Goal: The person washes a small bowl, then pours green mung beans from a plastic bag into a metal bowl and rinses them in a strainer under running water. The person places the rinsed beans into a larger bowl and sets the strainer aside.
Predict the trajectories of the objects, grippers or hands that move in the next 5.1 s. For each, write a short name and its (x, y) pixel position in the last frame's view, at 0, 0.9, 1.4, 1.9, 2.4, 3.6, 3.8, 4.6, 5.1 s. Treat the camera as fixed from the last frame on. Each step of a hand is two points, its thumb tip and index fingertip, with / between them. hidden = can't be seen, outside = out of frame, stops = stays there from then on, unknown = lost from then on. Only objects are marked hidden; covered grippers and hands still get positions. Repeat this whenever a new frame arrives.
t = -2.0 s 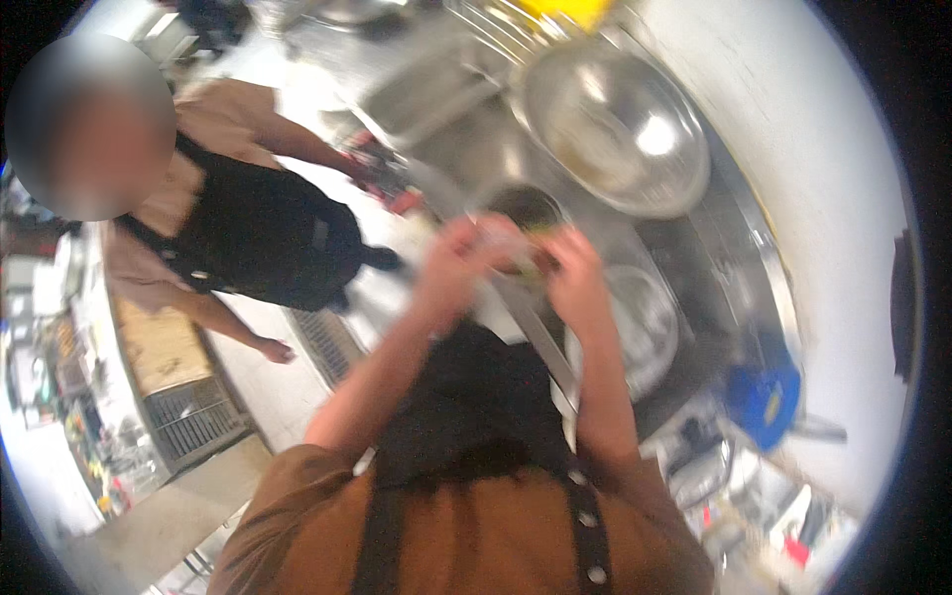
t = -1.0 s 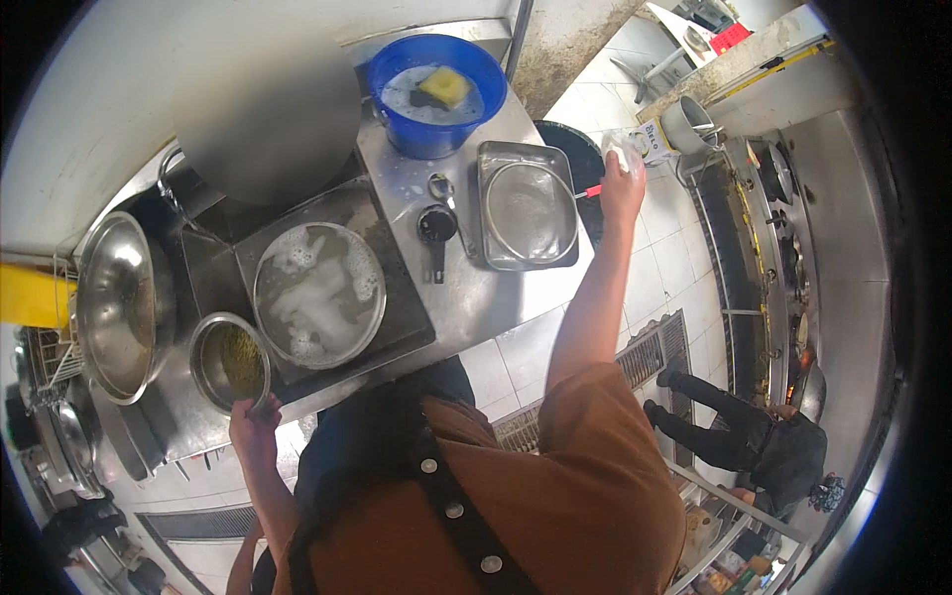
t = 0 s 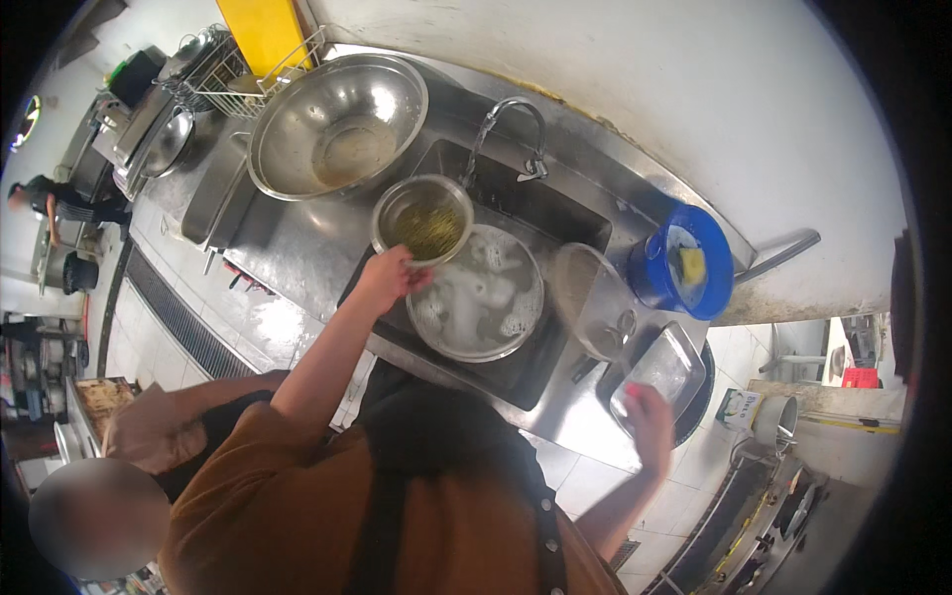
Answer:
small steel bowl: (422, 220) (271, 246) stops
mesh strainer with red handle: (592, 302) (469, 168) (467, 192) (477, 180) (506, 188) (518, 181) (527, 182) (510, 164) (490, 200)
green mung beans: (428, 231) (287, 248) stops
left hand: (407, 249)/(421, 253) (314, 312)/(326, 310) (454, 258)/(458, 230) (511, 178)/(508, 177) (487, 148)/(500, 167) (521, 156)/(520, 145) (530, 165)/(529, 147) (507, 162)/(505, 138) (365, 269)/(371, 267)
right hand: (634, 401)/(634, 396) (512, 247)/(505, 211) (482, 263)/(478, 251) (500, 250)/(492, 247) (520, 245)/(519, 252) (537, 175)/(517, 211) (541, 177)/(510, 210) (544, 170)/(509, 192) (497, 246)/(497, 231)

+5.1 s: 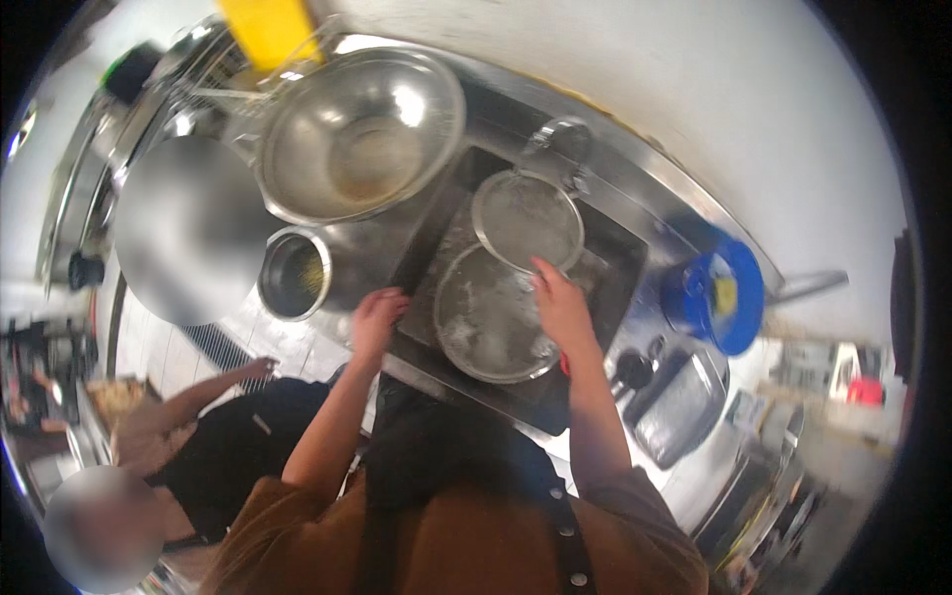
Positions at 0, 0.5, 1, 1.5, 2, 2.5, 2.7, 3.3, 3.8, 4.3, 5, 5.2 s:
small steel bowl: (295, 274) (295, 274) (295, 274) (321, 271) (483, 224) (519, 209) (526, 219) (517, 193) (512, 200) (508, 200) (519, 195) (533, 197)
mesh strainer with red handle: (528, 223) (535, 232) (619, 257) (523, 242) (515, 240) (516, 228) (513, 228) (518, 221) (522, 226) (521, 225) (515, 225) (523, 228)
green mung beans: (311, 277) (311, 277) (311, 277) (326, 280) (476, 225) (517, 240) (520, 240) (528, 243) (531, 241) (525, 233) (518, 236) (530, 242)
left hand: (394, 293)/(398, 288) (295, 288)/(320, 288) (308, 304)/(344, 302) (327, 303)/(337, 300) (460, 251)/(462, 247) (471, 228)/(449, 176) (466, 228)/(455, 170) (478, 211)/(479, 209) (480, 225)/(488, 226) (469, 222)/(425, 185) (461, 219)/(431, 175) (474, 213)/(473, 198)
right hand: (537, 279)/(536, 261) (548, 282)/(574, 236) (613, 314)/(627, 283) (527, 291)/(527, 303) (514, 287)/(521, 293) (515, 267)/(523, 275) (511, 263)/(521, 272) (517, 258)/(523, 269) (521, 269)/(525, 279) stops

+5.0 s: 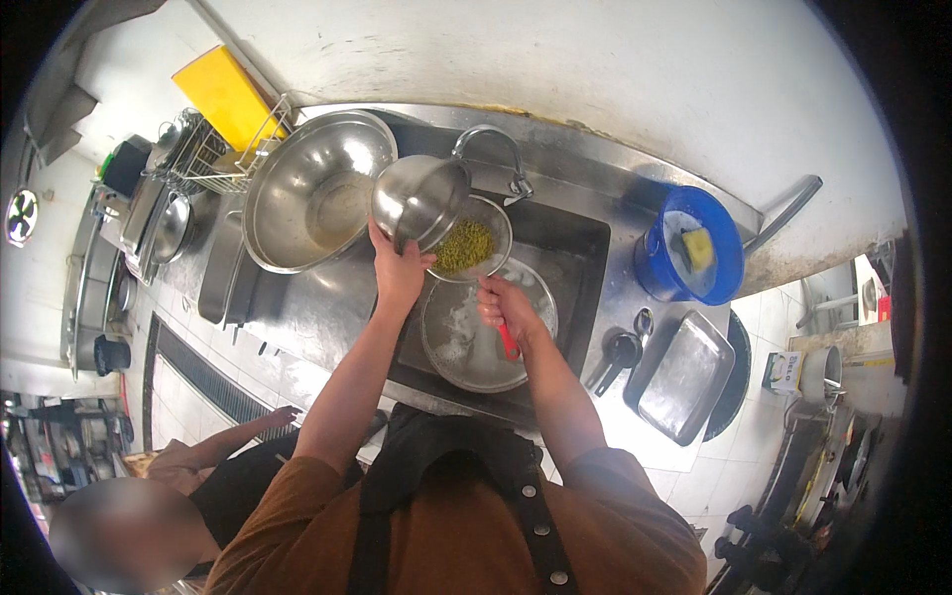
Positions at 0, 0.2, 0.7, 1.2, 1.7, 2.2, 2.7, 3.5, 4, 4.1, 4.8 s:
small steel bowl: (419, 202) (431, 201) (449, 237) (338, 326) (328, 321) (263, 326) (263, 326) (263, 326) (263, 326) (263, 326) (206, 290)
mesh strainer with red handle: (470, 239) (477, 240) (498, 246) (459, 225) (466, 214) (470, 226) (494, 237) (512, 266) (525, 254) (542, 251) (543, 245)
curved chrome faucet spout: (488, 129) (488, 129) (488, 129) (488, 129) (488, 129) (488, 129) (488, 129) (525, 153) stops
green mung beans: (464, 245) (476, 247) (466, 236) (456, 225) (463, 212) (465, 225) (483, 237) (507, 263) (521, 251) (536, 246) (530, 244)
left hand: (411, 244)/(378, 215) (421, 237)/(422, 225) (438, 276)/(452, 276) (354, 362)/(367, 356) (343, 354)/(353, 352) (357, 291)/(377, 290) (352, 235)/(353, 221) (540, 162)/(523, 179) (380, 343)/(402, 364) (332, 369)/(354, 379) (234, 303)/(245, 295)
right hand: (483, 282)/(489, 286) (485, 279)/(491, 284) (503, 289)/(508, 298) (477, 263)/(484, 277) (487, 254)/(490, 268) (492, 268)/(498, 284) (514, 281)/(504, 276) (529, 314)/(520, 316) (540, 304)/(546, 319) (551, 302)/(555, 314) (560, 292)/(564, 309)

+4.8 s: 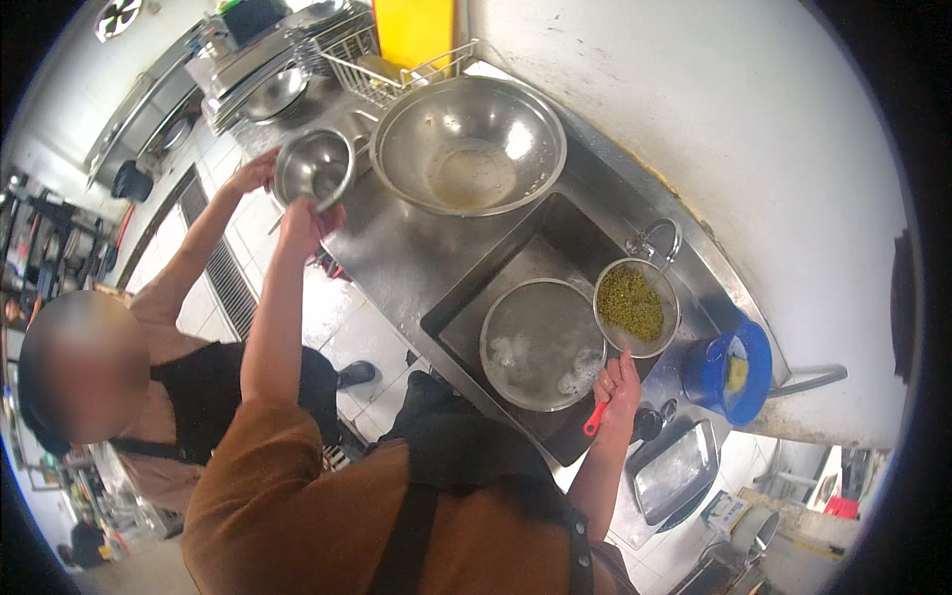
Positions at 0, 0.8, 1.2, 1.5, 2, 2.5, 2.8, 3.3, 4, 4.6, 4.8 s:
small steel bowl: (314, 170) (408, 259) (408, 259) (408, 259) (408, 259) (418, 266) (545, 301) (627, 300) (624, 304) (601, 314) (602, 319)
mesh strainer with red handle: (635, 308) (622, 305) (622, 325) (617, 323) (615, 312) (624, 299) (653, 311) (650, 297) (653, 304) (644, 320) (643, 318)
green mung beans: (629, 302) (623, 299) (622, 318) (617, 319) (613, 306) (620, 298) (649, 312) (645, 301) (618, 301) (588, 309) (590, 314)
left hand: (314, 198)/(327, 196) (377, 294)/(379, 318) (508, 330)/(475, 332) (640, 283)/(631, 288) (478, 320)/(481, 316) (398, 290)/(407, 288) (505, 306)/(505, 302) (604, 303)/(607, 313) (601, 308)/(602, 314) (571, 315)/(574, 311) (571, 320)/(573, 315)
right hand: (629, 352)/(625, 368) (607, 349)/(598, 365) (603, 364)/(594, 366) (601, 367)/(595, 380) (610, 360)/(607, 377) (620, 349)/(611, 342) (637, 356)/(633, 376) (632, 347)/(627, 348) (632, 350)/(632, 347) (619, 356)/(614, 370) (612, 360)/(606, 369)

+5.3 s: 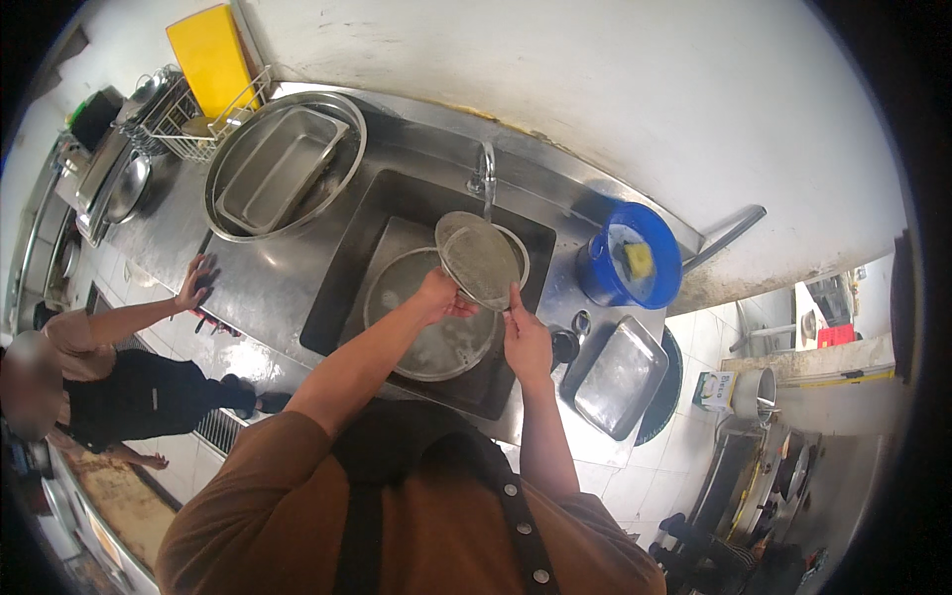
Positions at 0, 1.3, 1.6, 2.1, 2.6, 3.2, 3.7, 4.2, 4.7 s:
small steel bowl: (491, 263) (479, 273) (470, 266) (474, 276) (477, 272) (470, 253) (419, 278) (287, 318) (279, 308)
mesh strainer with red handle: (478, 260) (521, 247) (507, 241) (476, 277) (556, 276) (556, 279) (511, 281) (449, 269) (282, 328)
green mung beans: hidden (477, 278) (468, 265) (472, 271) (477, 278) (468, 259) (417, 283) (291, 324) (289, 313)
left hand: (466, 274)/(473, 278) (453, 289)/(454, 273) (446, 286)/(447, 268) (453, 283)/(457, 278) (449, 291)/(452, 274) (441, 276)/(444, 256) (386, 308)/(390, 286) (284, 352)/(280, 335) (266, 345)/(282, 330)
right hand: (507, 316)/(514, 285) (511, 305)/(505, 307) (500, 298)/(496, 307) (506, 338)/(511, 304) (536, 341)/(547, 320) (537, 332)/(536, 331) (505, 323)/(501, 330) (458, 324)/(457, 331) (353, 341)/(319, 315)

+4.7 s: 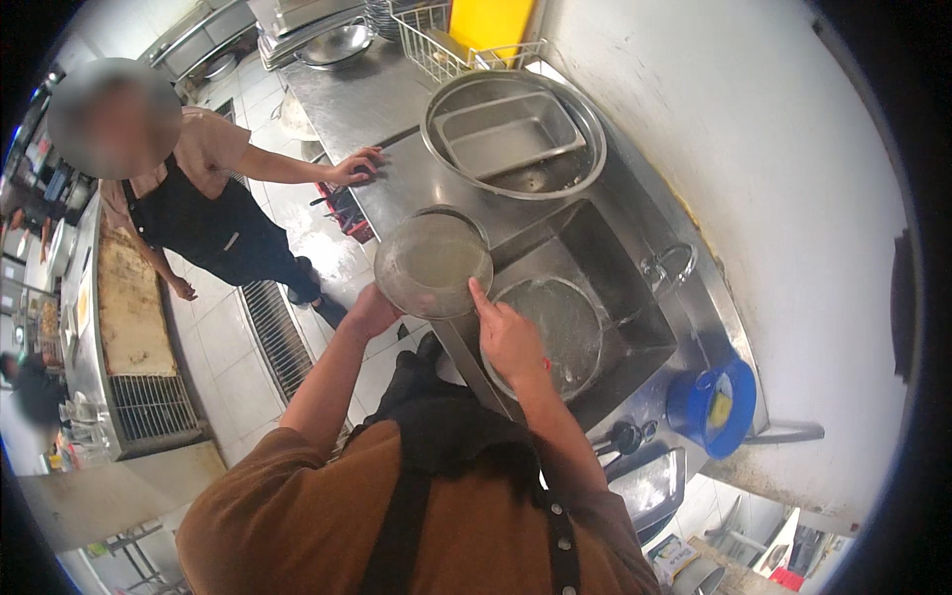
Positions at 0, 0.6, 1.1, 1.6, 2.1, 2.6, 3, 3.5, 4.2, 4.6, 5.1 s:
small steel bowl: (446, 248) (442, 238) (444, 236) (444, 236) (444, 236) (444, 236) (444, 236) (444, 236) (444, 236) (442, 243) (479, 262)
mesh strainer with red handle: (433, 266) (555, 252) (630, 330) (651, 326) (601, 348) (613, 337) (609, 347) (608, 329) (603, 355) (554, 332) (514, 315)
green mung beans: (450, 259) (449, 247) (451, 244) (451, 244) (451, 244) (451, 244) (451, 244) (451, 244) (451, 244) (453, 251) (483, 269)
left hand: (396, 268)/(415, 264) (418, 259)/(421, 258) (399, 297)/(406, 300) (410, 299)/(416, 299) (420, 269)/(419, 263) (445, 243)/(455, 226) (458, 260)/(467, 237) (465, 246)/(465, 241) (415, 260)/(422, 267) (418, 274)/(428, 272) (444, 289)/(453, 287)
right hand: (485, 320)/(477, 279) (547, 326)/(544, 317) (595, 367)/(593, 365) (637, 377)/(656, 355) (575, 395)/(594, 384) (583, 388)/(605, 372) (582, 393)/(600, 381) (586, 381)/(600, 368) (577, 395)/(587, 382) (545, 379)/(544, 387) (515, 357)/(518, 364)

